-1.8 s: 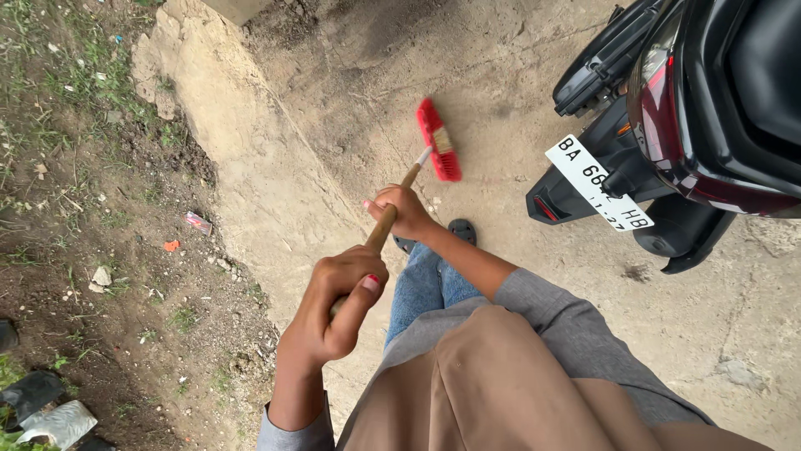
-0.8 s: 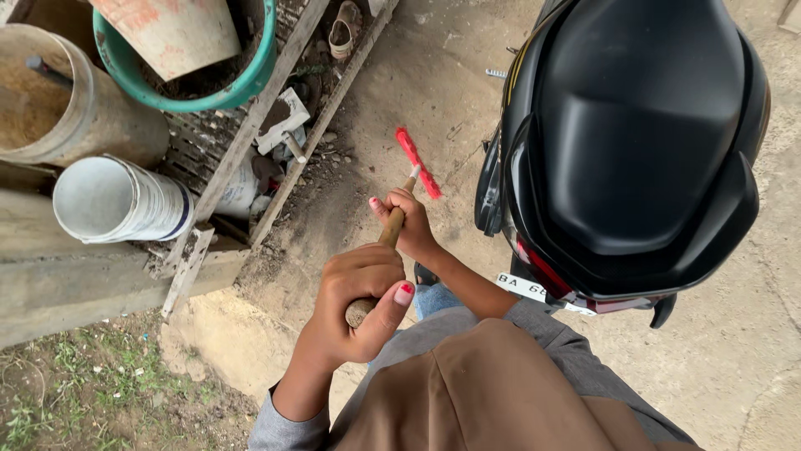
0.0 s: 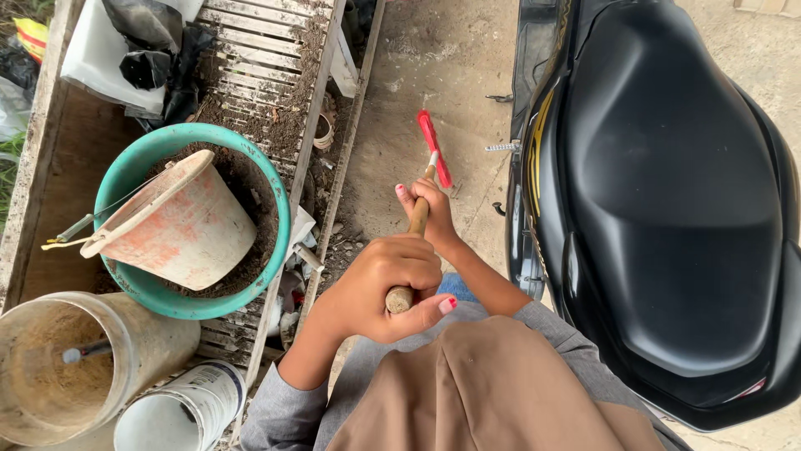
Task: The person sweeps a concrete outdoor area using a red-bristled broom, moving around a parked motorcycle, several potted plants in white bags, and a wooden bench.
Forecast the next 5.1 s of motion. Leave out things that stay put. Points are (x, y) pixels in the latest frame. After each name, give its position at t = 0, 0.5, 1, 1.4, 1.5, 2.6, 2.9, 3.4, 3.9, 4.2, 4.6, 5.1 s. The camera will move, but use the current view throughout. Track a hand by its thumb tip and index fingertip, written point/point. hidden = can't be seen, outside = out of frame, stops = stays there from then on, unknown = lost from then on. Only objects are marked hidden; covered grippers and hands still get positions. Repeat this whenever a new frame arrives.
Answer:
red-bristled broom with wooden handle: (421, 210) (401, 127) (431, 14) outside outside outside outside outside outside outside (397, 3) outside
left hand: (444, 304)/(407, 301) (394, 174)/(364, 182) (454, 33)/(438, 39) outside outside outside outside outside outside outside outside outside
right hand: (398, 189)/(418, 205) (392, 125)/(411, 139) (416, 38)/(429, 38) (372, 36)/(392, 46) (364, 38)/(385, 48) outside (441, 7)/(455, 16) outside/(414, 13) (370, 43)/(387, 51) (378, 18)/(397, 29) (378, 51)/(395, 57) (399, 1)/(417, 11)

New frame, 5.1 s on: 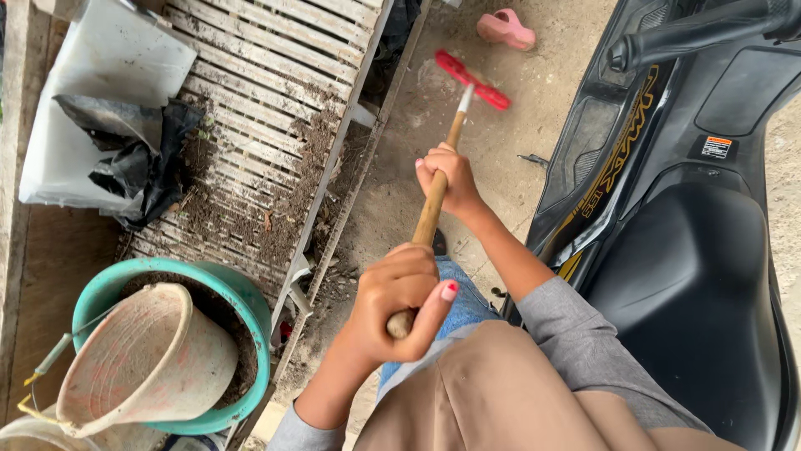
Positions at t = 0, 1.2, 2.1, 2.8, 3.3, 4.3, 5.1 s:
red-bristled broom with wooden handle: (437, 190) (433, 130) (392, 157) (465, 169) (439, 199) (369, 352) (420, 347)
left hand: (453, 288)/(434, 311) (451, 199)/(432, 221) (387, 192)/(364, 229) (475, 224)/(442, 245) (447, 303)/(429, 316) outside outside
right hand: (418, 162)/(437, 178) (420, 121)/(435, 134) (380, 151)/(398, 163) (451, 154)/(461, 172) (423, 169)/(437, 186) (366, 308)/(378, 313) (413, 292)/(425, 302)

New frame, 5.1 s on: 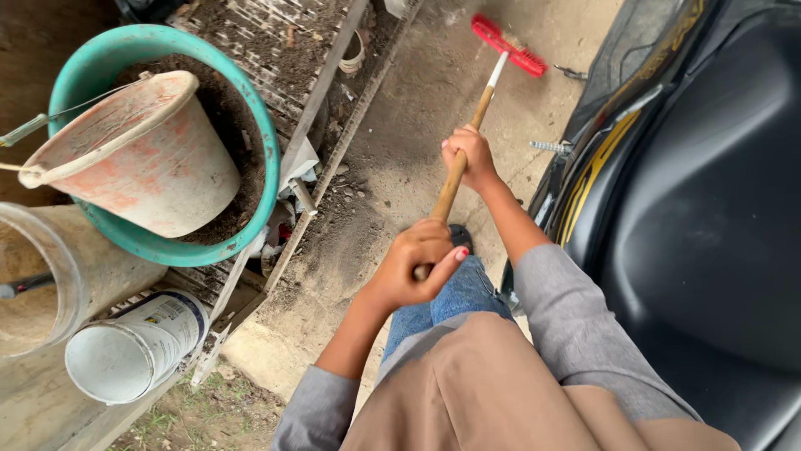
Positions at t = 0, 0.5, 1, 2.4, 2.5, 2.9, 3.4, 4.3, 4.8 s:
red-bristled broom with wooden handle: (458, 165) (453, 207) (439, 249) (395, 317) (390, 323) (355, 385) outside outside outside
left hand: (465, 251)/(439, 267) (495, 331)/(466, 343) (431, 331)/(406, 352) (413, 439)/outside (409, 430)/(408, 442) outside outside outside outside
right hand: (444, 143)/(457, 155) (423, 185)/(440, 202) (428, 223)/(436, 238) (387, 278)/(403, 281) (387, 291)/(399, 290) (360, 349)/(369, 346) outside/(332, 449) outside (350, 447)/(363, 450)

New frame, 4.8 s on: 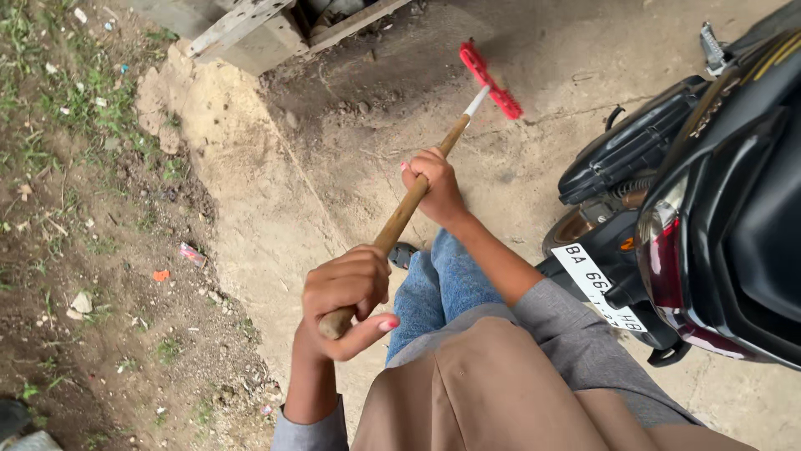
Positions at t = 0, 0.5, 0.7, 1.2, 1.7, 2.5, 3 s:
red-bristled broom with wooden handle: (419, 188) (458, 137) (402, 140) (462, 98) (354, 155) (345, 214) (224, 291)
left hand: (399, 318)/(354, 318) (492, 185)/(465, 211) (492, 172)/(474, 202) (522, 189)/(471, 202) (377, 207)/(376, 234) (323, 308)/(317, 330) (258, 417)/(243, 435)
right hand: (403, 168)/(418, 179) (426, 139)/(443, 148) (358, 151)/(381, 155) (433, 109)/(442, 117) (349, 169)/(359, 167) (350, 201)/(369, 203) (230, 268)/(249, 265)

